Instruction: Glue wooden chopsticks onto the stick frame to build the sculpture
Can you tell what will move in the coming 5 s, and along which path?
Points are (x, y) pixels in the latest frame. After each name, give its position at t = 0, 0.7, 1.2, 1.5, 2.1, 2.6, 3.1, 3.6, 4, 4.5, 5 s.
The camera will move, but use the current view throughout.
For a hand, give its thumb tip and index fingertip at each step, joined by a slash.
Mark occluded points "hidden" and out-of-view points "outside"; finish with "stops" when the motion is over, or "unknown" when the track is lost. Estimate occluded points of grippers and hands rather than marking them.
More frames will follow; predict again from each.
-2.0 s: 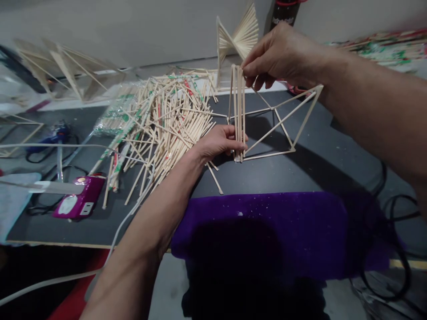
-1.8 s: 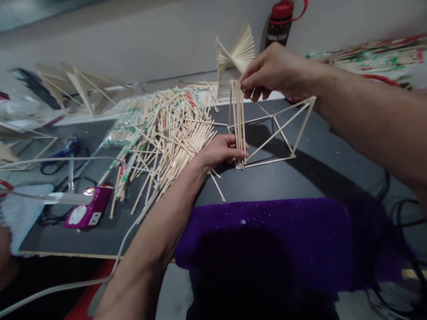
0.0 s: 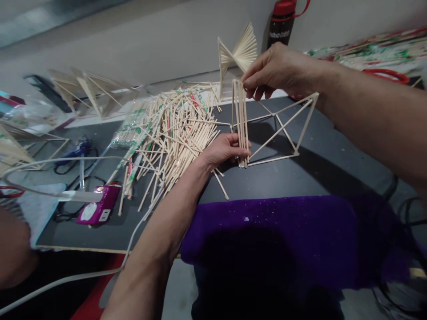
wooden stick frame: (268, 127) (270, 143) (271, 151) (270, 154) (273, 150) (271, 150) (268, 149) (263, 146) (262, 144) stops
single wooden chopstick: (246, 122) (248, 125) (249, 132) (247, 133) (247, 135) (249, 139) (245, 139) (246, 134) stops
left hand: (253, 154)/(249, 148) (244, 161)/(244, 154) (242, 169)/(243, 160) (243, 170)/(243, 162) (243, 157)/(242, 154) (255, 110)/(254, 115) (258, 114)/(255, 114) (262, 114)/(256, 113) stops
right hand: (248, 90)/(243, 90) (262, 94)/(258, 94) (265, 98)/(267, 101) (263, 100)/(265, 102) (263, 97)/(263, 100) (262, 97)/(264, 101) (263, 98)/(258, 100) (269, 76)/(269, 86) (420, 110)/(420, 112) (387, 127)/(390, 133) (384, 125)/(393, 134)

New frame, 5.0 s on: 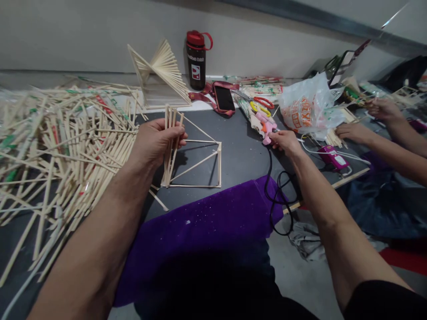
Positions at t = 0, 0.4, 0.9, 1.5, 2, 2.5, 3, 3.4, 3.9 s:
pink hot glue gun: (266, 125) (267, 126) (267, 125) (266, 124) (289, 126) (224, 95) (217, 114) (216, 114) (214, 115)
right hand: (267, 135)/(271, 140) (269, 134)/(269, 139) (269, 139)/(269, 139) (263, 137)/(269, 138) (281, 144)/(286, 135) (222, 113)/(215, 104) (217, 120)/(216, 127) (215, 123)/(218, 130) (212, 124)/(219, 133)

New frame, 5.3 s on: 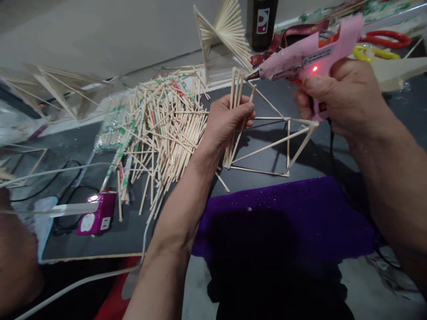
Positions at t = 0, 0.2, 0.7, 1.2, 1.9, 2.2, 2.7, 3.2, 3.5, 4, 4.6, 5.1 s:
pink hot glue gun: (312, 59) (313, 59) (311, 60) (313, 57) (313, 57) (315, 56) (313, 57) (315, 56) (317, 55) (342, 32) (364, 38) (398, 79)
right hand: (296, 85)/(307, 99) (297, 85)/(306, 103) (298, 86)/(305, 105) (295, 84)/(307, 99) (297, 84)/(308, 101) (298, 84)/(307, 99) (298, 80)/(306, 96) (300, 80)/(307, 93) (302, 78)/(304, 91) (356, 27)/(312, 57) (333, 99)/(331, 67) (381, 86)/(390, 93)

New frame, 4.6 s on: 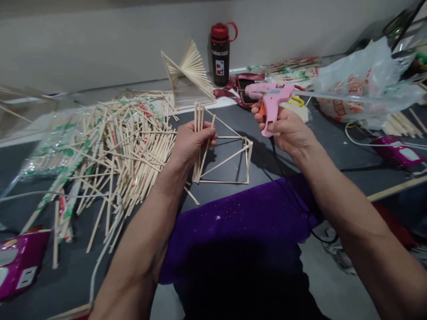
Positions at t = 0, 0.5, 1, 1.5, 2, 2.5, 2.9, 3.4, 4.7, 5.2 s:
pink hot glue gun: (271, 96) (303, 115) (301, 118) (299, 120) stops
left hand: (216, 131)/(212, 128) (214, 129)/(211, 126) (212, 126)/(210, 126) (212, 126)/(210, 125) (210, 124)/(208, 125) stops
right hand: (265, 127)/(261, 108) (296, 119)/(302, 123) unknown

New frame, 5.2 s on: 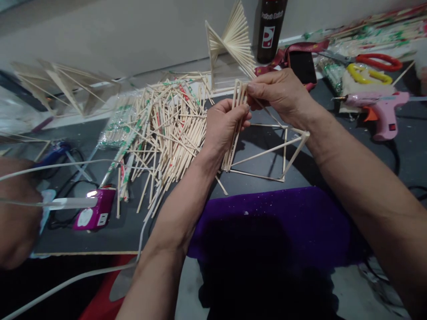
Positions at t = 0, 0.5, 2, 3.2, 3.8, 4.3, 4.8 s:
wooden stick frame: (263, 140) (266, 142) (271, 136) stops
single wooden chopstick: (239, 126) (240, 129) (249, 121) (249, 123) stops
left hand: (248, 104)/(246, 109) (248, 115)/(247, 119) (247, 158)/(249, 154) stops
right hand: (241, 86)/(253, 103) (243, 89)/(252, 103) (255, 87)/(258, 97) (254, 84)/(258, 100) (256, 83)/(261, 102) (256, 78)/(259, 98) (248, 84)/(258, 98)

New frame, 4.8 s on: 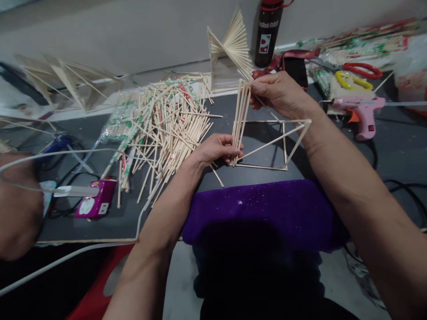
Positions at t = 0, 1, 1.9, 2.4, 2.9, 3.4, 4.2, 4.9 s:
wooden stick frame: (266, 133) (261, 135) (258, 133) (261, 134) stops
pink hot glue gun: (363, 109) (363, 109) (363, 109) (397, 70) (321, 71) (307, 75) stops
left hand: (241, 152)/(241, 149) (247, 106)/(244, 109) (254, 109)/(248, 109) (252, 110)/(249, 110) stops
right hand: (244, 85)/(252, 98) (244, 91)/(252, 104) (379, 102)/(381, 112) (371, 102)/(376, 90) (311, 95)/(303, 92) (298, 95)/(291, 106) (292, 97)/(295, 108) (292, 95)/(295, 108)

